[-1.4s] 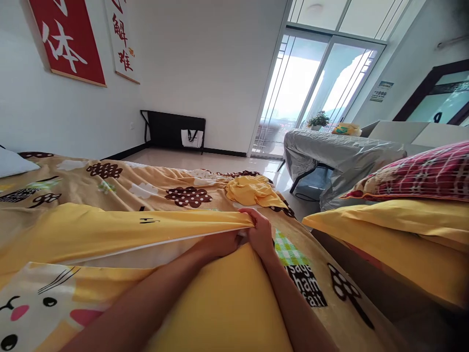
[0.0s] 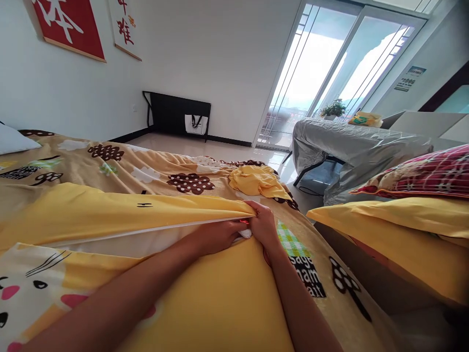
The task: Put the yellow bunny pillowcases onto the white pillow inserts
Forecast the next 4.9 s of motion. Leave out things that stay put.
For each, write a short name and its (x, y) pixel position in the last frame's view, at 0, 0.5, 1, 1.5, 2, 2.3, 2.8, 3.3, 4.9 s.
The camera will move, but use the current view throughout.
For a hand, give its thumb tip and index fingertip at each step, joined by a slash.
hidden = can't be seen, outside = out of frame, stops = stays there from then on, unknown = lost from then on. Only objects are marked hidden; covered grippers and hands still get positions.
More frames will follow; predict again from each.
left hand: (245, 236)/(256, 232) (242, 233)/(251, 227) (244, 234)/(256, 223) (243, 234)/(254, 222) (245, 237)/(257, 226) (246, 236)/(256, 227) (245, 235)/(256, 222) (244, 230)/(254, 219) unknown
right hand: (250, 219)/(237, 203) (250, 219)/(237, 202) (252, 218)/(244, 211) (251, 217)/(241, 213) (251, 217)/(246, 219) (251, 217)/(246, 220) (251, 218)/(241, 214) stops

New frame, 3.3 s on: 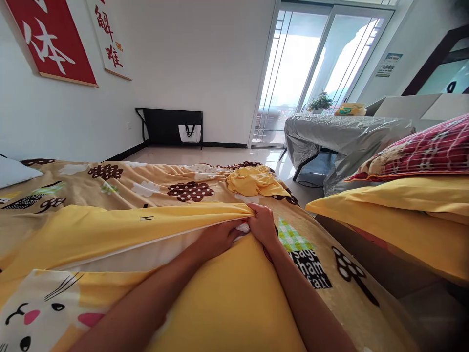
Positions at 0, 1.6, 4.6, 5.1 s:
right hand: (249, 218)/(238, 213) (246, 214)/(238, 214) (239, 216)/(240, 215) (237, 215)/(235, 212)

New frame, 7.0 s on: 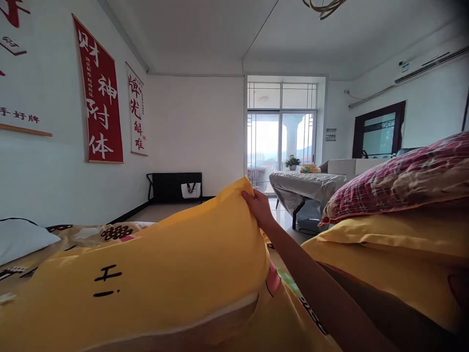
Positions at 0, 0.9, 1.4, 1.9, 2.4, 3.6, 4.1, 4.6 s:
pillow in yellow bunny pillowcase: (143, 284) (161, 261) (163, 288) (177, 281) (176, 265) (152, 262) (158, 264) (169, 275)
right hand: (241, 192)/(243, 196) (249, 170)/(250, 179) (249, 176)/(248, 182) (262, 232)/(255, 228) (275, 276)/(273, 288) (230, 296)/(228, 292) unknown

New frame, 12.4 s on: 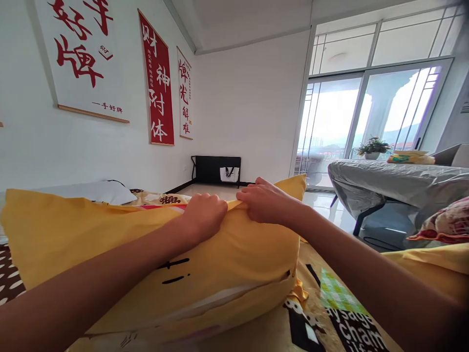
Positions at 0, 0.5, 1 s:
pillow in yellow bunny pillowcase: (180, 272) (177, 277) (182, 284)
left hand: (213, 216)/(214, 219) (241, 218)/(234, 210) unknown
right hand: (252, 208)/(246, 210) (253, 210)/(249, 214) (269, 208)/(267, 217)

